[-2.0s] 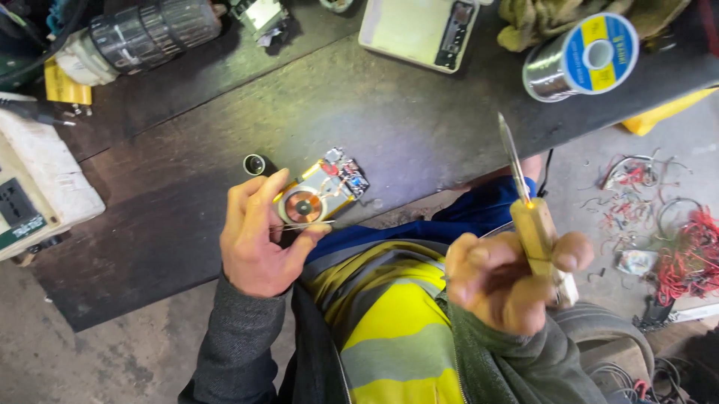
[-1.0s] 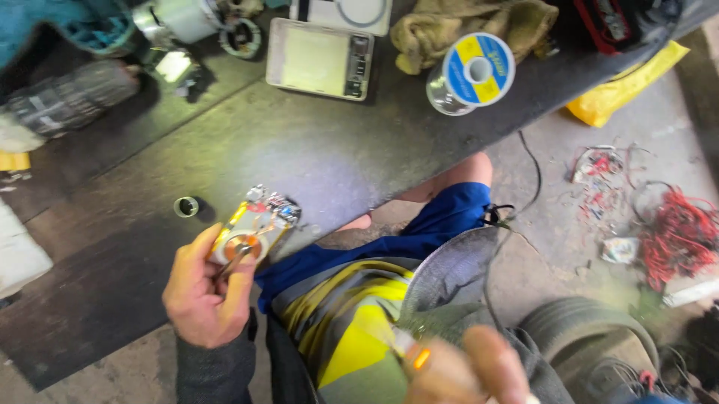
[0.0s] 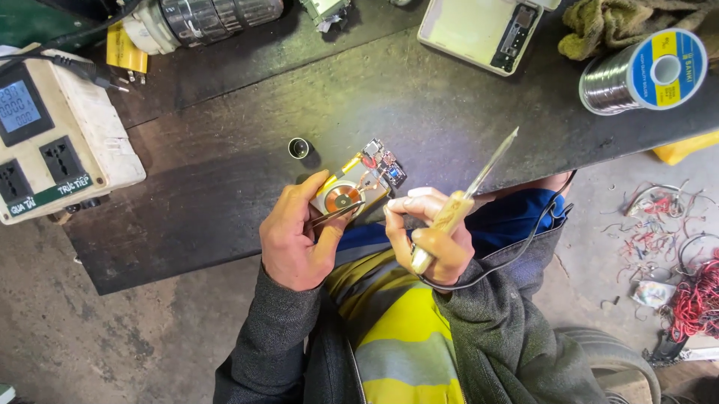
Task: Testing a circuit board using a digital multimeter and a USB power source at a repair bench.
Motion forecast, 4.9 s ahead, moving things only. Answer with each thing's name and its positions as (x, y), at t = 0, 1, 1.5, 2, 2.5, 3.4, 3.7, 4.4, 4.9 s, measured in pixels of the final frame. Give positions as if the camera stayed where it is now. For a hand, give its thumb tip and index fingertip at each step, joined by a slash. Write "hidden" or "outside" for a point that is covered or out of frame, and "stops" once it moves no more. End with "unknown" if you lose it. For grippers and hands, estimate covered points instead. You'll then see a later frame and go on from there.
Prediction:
battery pack with circuit board: (359, 183) (356, 185) (357, 187) (361, 189) (374, 205) (374, 181) (372, 181) (368, 188) (368, 188)
wooden-handled soldering iron: (455, 210) (461, 193) (466, 205) (531, 208) (516, 200) (461, 182) (467, 182) (558, 237) (655, 266)
metal tweezers: (335, 213) (333, 215) (337, 217) (354, 233) (363, 268) (355, 236) (352, 238) (293, 262) hidden
left hand: (346, 206)/(322, 173) (345, 208)/(320, 173) (345, 211)/(323, 176) (342, 211)/(346, 203) (352, 245)/(370, 232) (360, 211)/(360, 189) (358, 210)/(360, 186) (320, 252)/(318, 235) (509, 290)/(523, 280)
right hand: (383, 207)/(413, 232) (379, 202)/(429, 217) (376, 205)/(427, 227) (431, 220)/(498, 237) (437, 215)/(492, 227) (407, 198)/(436, 210) (413, 199)/(443, 208) (577, 282)/(575, 250) (682, 300)/(667, 261)

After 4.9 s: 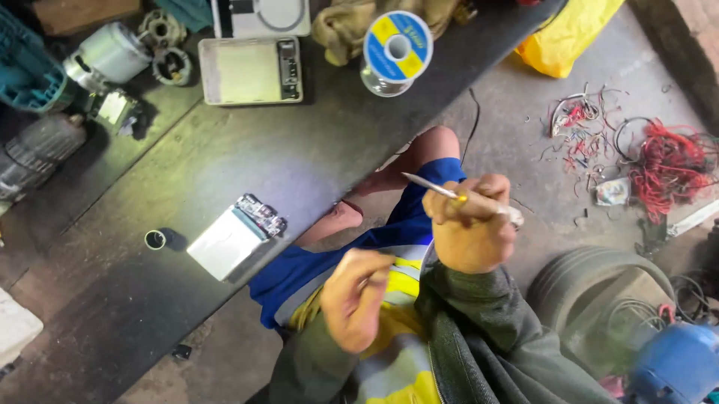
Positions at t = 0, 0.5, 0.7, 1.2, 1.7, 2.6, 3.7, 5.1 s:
wooden-handled soldering iron: (472, 204) (505, 190) (526, 150) (541, 139) (550, 131) outside hidden hidden
metal tweezers: hidden hidden hidden hidden hidden (448, 82) (386, 177) hidden
left hand: (378, 277)/(389, 262) (510, 212)/(512, 196) (533, 174)/(533, 155) (553, 158)/(551, 136) (568, 148)/(568, 122) (545, 36)/outside (393, 169)/(393, 124) outside
right hand: (500, 224)/(480, 196) (501, 240)/(486, 193) (461, 256)/(458, 205) (523, 181)/(547, 145) (540, 167)/(557, 133) outside (400, 190)/(398, 180) (392, 178)/(388, 179)

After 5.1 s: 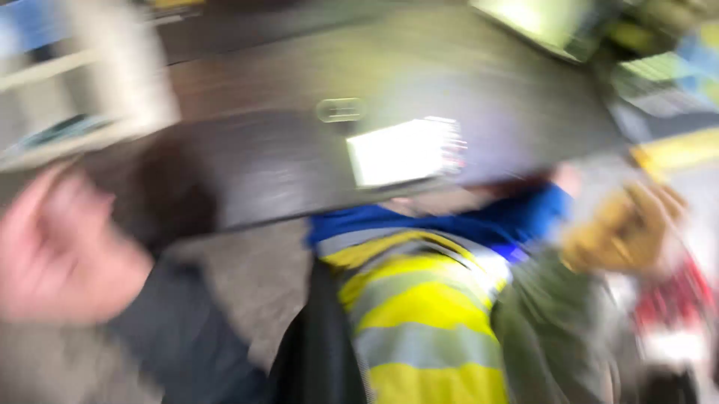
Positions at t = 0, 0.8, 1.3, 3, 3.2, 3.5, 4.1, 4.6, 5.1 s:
white USB charger plug: hidden hidden hidden hidden (317, 273) (86, 220) outside (64, 52) (87, 58)
white USB cable: hidden hidden (472, 214) (512, 256) (495, 352) (341, 307) (326, 196) (343, 179) (353, 186)
left hand: (74, 187)/(73, 179) (488, 184)/(472, 192) (474, 257)/(470, 254) (374, 208)/(374, 188) (328, 290)/(316, 277) (107, 235)/(79, 263) (3, 114)/outside (79, 30)/(18, 32) (109, 34)/(59, 52)
right hand: (635, 198)/(625, 196) (464, 217)/(462, 214) (485, 173)/(456, 178) (657, 310)/(673, 281) unknown

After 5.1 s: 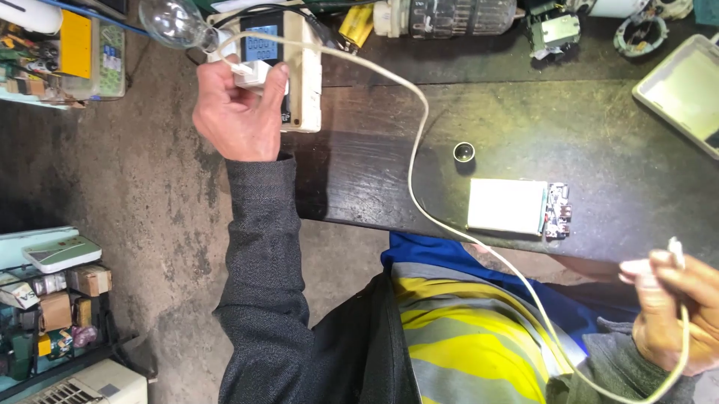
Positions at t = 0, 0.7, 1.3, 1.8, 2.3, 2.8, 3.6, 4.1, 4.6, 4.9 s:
battery pack with circuit board: (518, 208) (518, 208) (518, 208) (518, 208) (518, 208) (532, 203) (537, 204) stops
white USB charger plug: (259, 76) (287, 80) stops
white USB cable: (433, 219) (528, 245) (382, 243) (366, 256) (369, 206) stops
left hand: (280, 62)/(245, 71) (533, 250)/(528, 216) (457, 284)/(461, 268) (430, 297)/(427, 294) (544, 282)/(531, 254) (560, 237)/(582, 168) (571, 231)/(574, 175) stops
right hand: (647, 269)/(666, 272) outside/(694, 251) (695, 251)/outside outside (616, 245)/(632, 246) (615, 228)/(625, 216) (612, 225)/(621, 221) (604, 223)/(613, 221) (602, 221)/(610, 221) (600, 220)/(605, 221)

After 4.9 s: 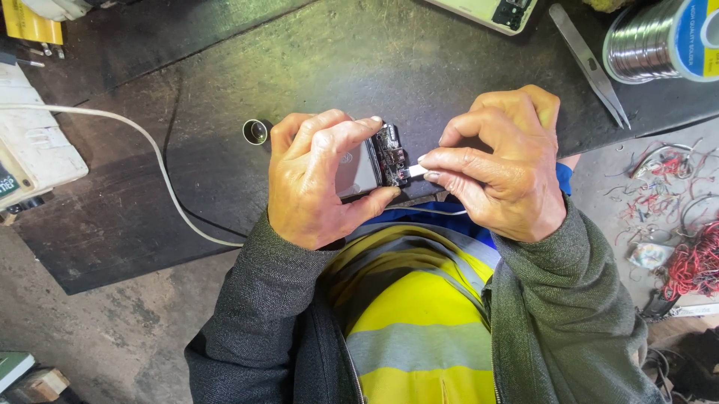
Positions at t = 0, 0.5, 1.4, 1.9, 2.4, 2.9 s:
left hand: (401, 181)/(372, 124) (401, 181)/(372, 123) (385, 320)/(371, 292) (449, 275)/(447, 267) (452, 255)/(447, 243) (438, 240)/(433, 228)
right hand: (418, 161)/(422, 161) (418, 166)/(422, 158) (572, 265)/(540, 242) (533, 158)/(541, 152) (491, 111)/(494, 99) (487, 148)/(494, 132)

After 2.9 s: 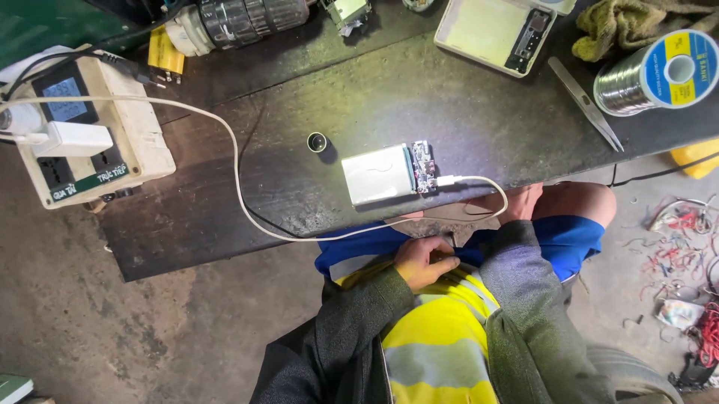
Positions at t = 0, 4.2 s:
left hand: (458, 262)/(453, 252) (346, 239)/(357, 218)
right hand: (502, 184)/(508, 170) (547, 332)/(557, 316)

